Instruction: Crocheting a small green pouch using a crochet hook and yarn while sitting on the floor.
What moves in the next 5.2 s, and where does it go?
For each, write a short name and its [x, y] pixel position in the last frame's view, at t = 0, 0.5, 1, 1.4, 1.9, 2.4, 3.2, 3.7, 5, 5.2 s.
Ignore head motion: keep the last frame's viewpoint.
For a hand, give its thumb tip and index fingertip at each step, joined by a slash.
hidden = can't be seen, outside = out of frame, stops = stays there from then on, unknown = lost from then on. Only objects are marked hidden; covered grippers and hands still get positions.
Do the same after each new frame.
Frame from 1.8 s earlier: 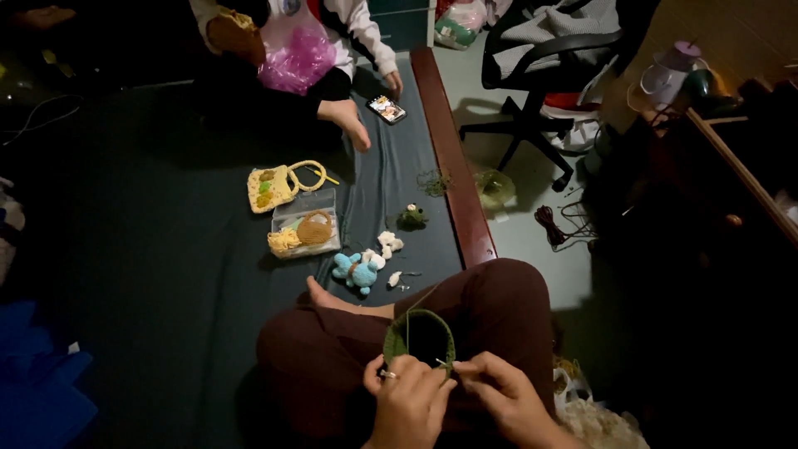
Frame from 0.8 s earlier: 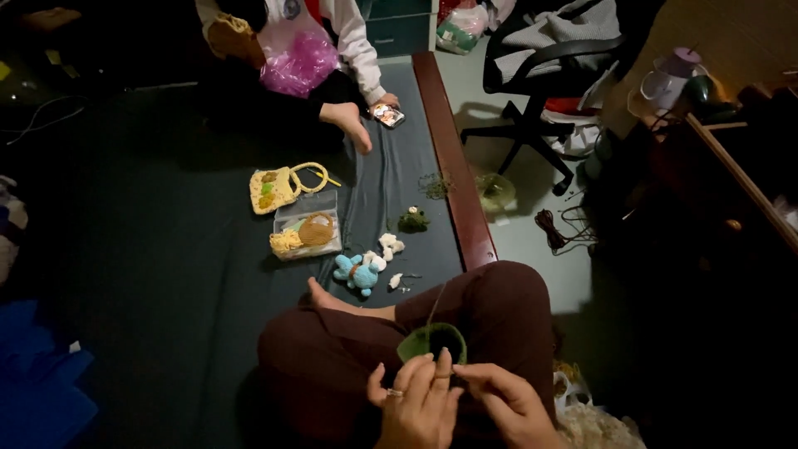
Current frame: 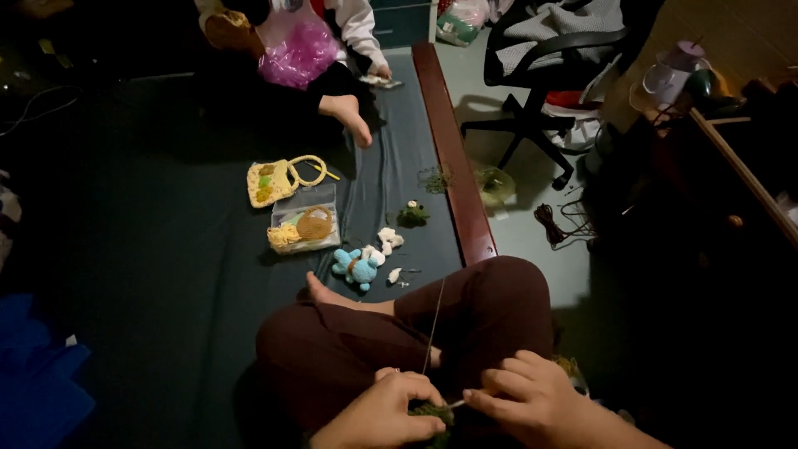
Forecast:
green crocheted pouch: [430, 424] [448, 424] [433, 389] [417, 336] [429, 365] [426, 365] [432, 371] [451, 359] [429, 418] [439, 418]
yellow-handled crochet hook: [459, 403] [461, 402] [451, 402] [447, 358] [456, 378] [461, 379] [470, 373] [454, 377] [461, 401] [469, 404]
left hand: [436, 430]/[438, 422] [445, 429]/[449, 413] [440, 425]/[428, 413] [446, 371]/[441, 364] [432, 386]/[431, 378] [438, 393]/[437, 388] [435, 385]/[430, 377] [441, 386]/[446, 362] [440, 424]/[446, 419] [453, 428]/[451, 420]
right hand: [482, 412]/[467, 395] [493, 409]/[463, 403] [482, 411]/[457, 401] [478, 387]/[454, 359] [485, 396]/[458, 376] [482, 394]/[456, 379] [475, 380]/[450, 365] [499, 405]/[456, 376] [488, 408]/[472, 395] [497, 411]/[470, 398]

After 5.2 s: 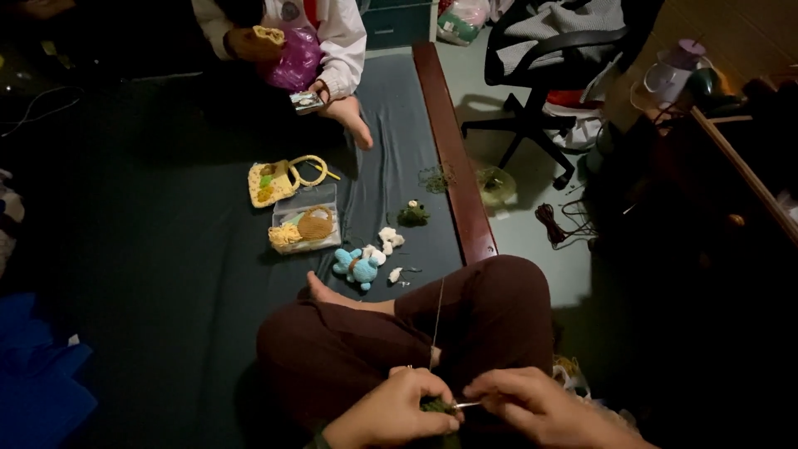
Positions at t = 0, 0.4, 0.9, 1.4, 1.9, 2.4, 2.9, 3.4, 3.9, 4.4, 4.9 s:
green crocheted pouch: [439, 418] [451, 393] [422, 367] [444, 393] [440, 404] [438, 395] [424, 342] [435, 398] [433, 419] [434, 416] [441, 417]
yellow-handled crochet hook: [469, 404] [461, 398] [450, 389] [467, 372] [462, 387] [467, 383] [464, 377] [451, 380] [461, 411] [460, 401] [469, 399]
left hand: [453, 429]/[450, 420] [440, 418]/[438, 410] [437, 404]/[431, 402] [439, 387]/[438, 380] [439, 399]/[441, 393] [456, 408]/[448, 382] [457, 388]/[448, 352] [450, 395]/[444, 392] [447, 434]/[444, 430] [447, 422]/[454, 421] [453, 421]/[446, 418]
right hand: [497, 412]/[470, 398] [496, 406]/[464, 399] [479, 400]/[454, 387] [474, 389]/[454, 368] [494, 401]/[461, 386] [484, 393]/[454, 373] [475, 384]/[457, 369] [476, 392]/[462, 377] [489, 413]/[470, 406] [489, 407]/[472, 397] [487, 407]/[467, 393]

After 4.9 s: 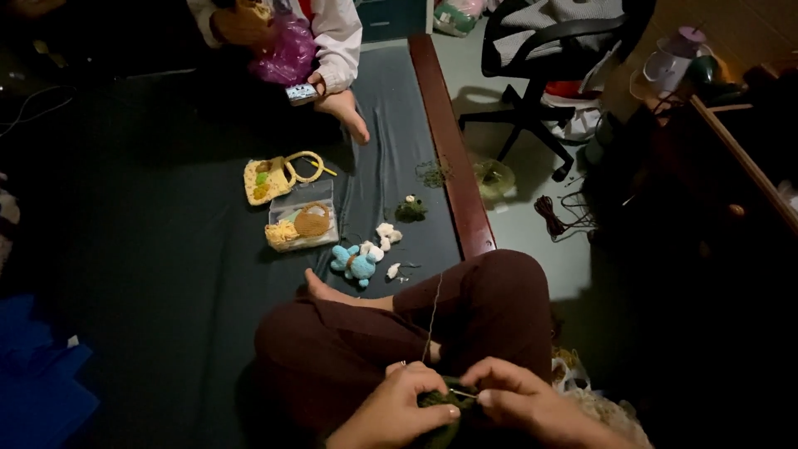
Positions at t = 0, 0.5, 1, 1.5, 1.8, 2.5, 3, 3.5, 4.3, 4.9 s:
green crocheted pouch: [440, 412] [446, 405] [436, 407] [432, 407] [428, 404] [417, 369] [415, 356] [412, 355] [430, 375] [436, 416]
yellow-handled crochet hook: [468, 394] [466, 391] [459, 396] [458, 396] [451, 398] [447, 390] [445, 376] [448, 381] [454, 390] [455, 389]
left hand: [451, 416]/[445, 413] [432, 405]/[442, 401] [428, 402]/[431, 406] [428, 401]/[429, 404] [426, 403]/[427, 406] [431, 403]/[434, 407] [437, 391]/[438, 390] [436, 384]/[435, 381] [432, 394]/[438, 388] [447, 415]/[439, 409]
right hand: [485, 402]/[466, 387] [483, 396]/[456, 385] [478, 403]/[450, 392] [475, 406]/[449, 394] [486, 416]/[452, 398] [475, 411]/[448, 389] [479, 407]/[449, 380] [461, 395]/[445, 375] [486, 404]/[459, 394] [474, 396]/[466, 385]

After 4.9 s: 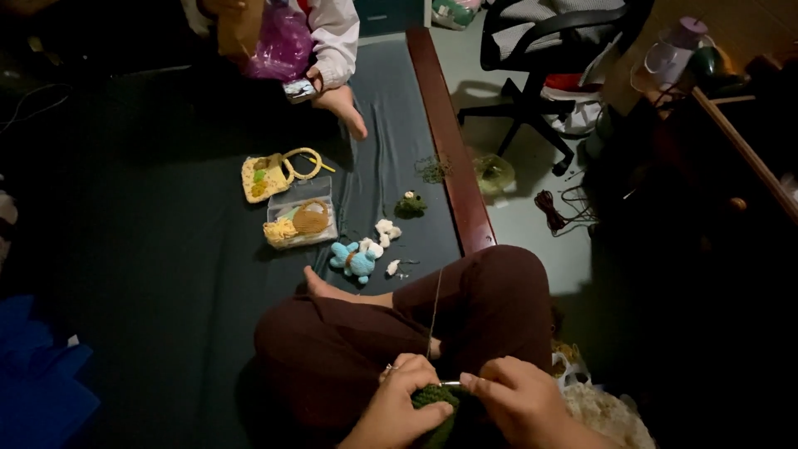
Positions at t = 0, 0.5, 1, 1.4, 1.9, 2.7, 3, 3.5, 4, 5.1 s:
green crocheted pouch: [435, 409] [433, 429] [434, 363] [431, 353] [436, 366] [430, 396] [428, 412] [432, 422] [433, 400] [434, 428]
yellow-handled crochet hook: [454, 383] [460, 415] [445, 388] [439, 377] [461, 400] [445, 390] [438, 390] [454, 380] hidden [458, 393]
left hand: [446, 409]/[438, 402] [437, 440]/[436, 433] [449, 405]/[442, 407] [439, 402]/[437, 404] [444, 419]/[445, 400] [417, 408]/[407, 351] [440, 418]/[439, 410] [444, 416]/[437, 413] [442, 427]/[435, 430] [416, 412]/[425, 380]
right hand: [472, 389]/[464, 379] [480, 416]/[486, 418] [456, 404]/[449, 385] [448, 383]/[457, 386] [452, 415]/[460, 387] [446, 404]/[447, 394] [449, 398]/[439, 398] [453, 391]/[453, 395] [440, 417]/[443, 415] [450, 417]/[450, 408]

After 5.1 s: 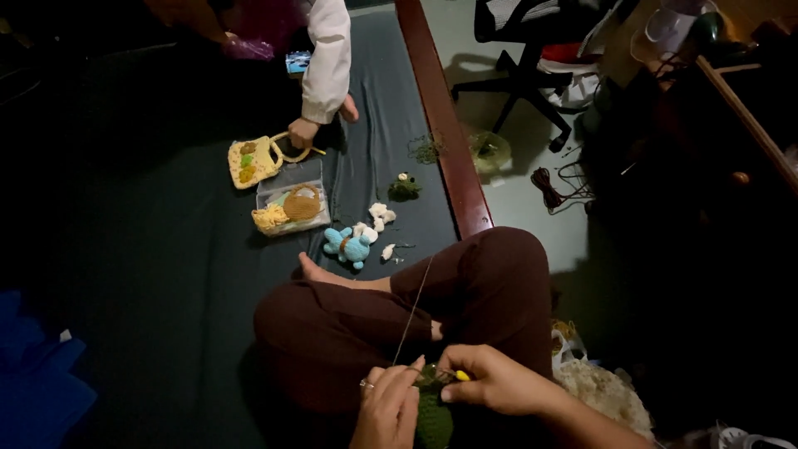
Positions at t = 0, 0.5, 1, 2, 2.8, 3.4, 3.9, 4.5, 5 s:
green crocheted pouch: [433, 409] [431, 408] [426, 386] [422, 393] [420, 363] [421, 389] [422, 367] [418, 379] [420, 399]
yellow-handled crochet hook: [456, 374] [449, 400] [441, 376] [451, 375] [433, 373] [438, 357] [450, 378] [435, 387] [449, 356]
left hand: [414, 394]/[423, 362] [398, 406]/[380, 416] [419, 389]/[431, 363] [426, 394]/[413, 343] [434, 404]/[439, 399] [439, 401]/[412, 413] unknown
right hand: [448, 398]/[448, 389] [454, 418]/[457, 418] [447, 384]/[456, 392] [464, 377]/[463, 365] [434, 387]/[447, 383] [444, 373]/[439, 373] [441, 382]/[434, 372] [441, 405]/[436, 398] outside/[465, 445]

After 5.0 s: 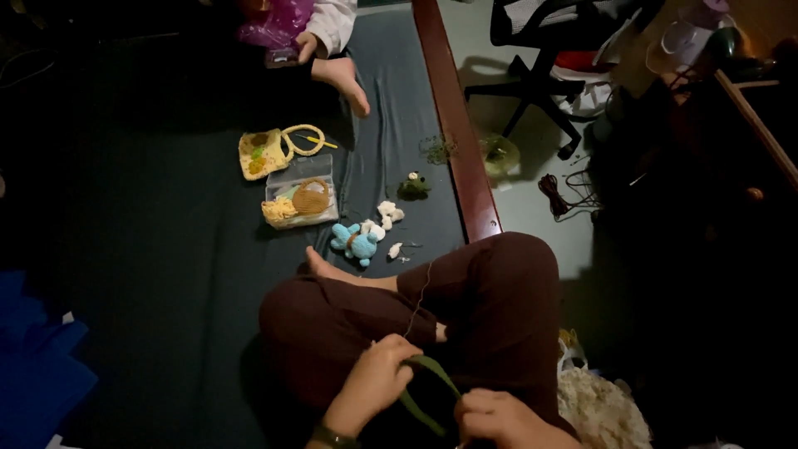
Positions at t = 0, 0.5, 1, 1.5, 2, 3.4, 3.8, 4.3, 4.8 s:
green crocheted pouch: [428, 393] [424, 342] [425, 358] [425, 354] [432, 361] [434, 367] [423, 364] [418, 376] [410, 356]
yellow-handled crochet hook: [458, 352] [469, 327] [466, 325] [464, 327] [467, 324] [465, 326] [460, 327] [452, 343] [456, 338]
left hand: [409, 373]/[423, 352] [380, 328]/[406, 301] [389, 339]/[376, 344] [388, 339]/[391, 344] [397, 361]/[399, 354] [408, 365]/[402, 371] [383, 339]/[396, 345] [387, 335]/[390, 351] [381, 331]/[371, 337]
right hand: [461, 446]/[472, 441] [462, 314]/[461, 316] [463, 346]/[460, 336] [458, 346]/[458, 341] [463, 340]/[462, 334] [463, 341]/[460, 340] [456, 338]/[453, 338] [452, 355]/[449, 354] [450, 342]/[430, 326]

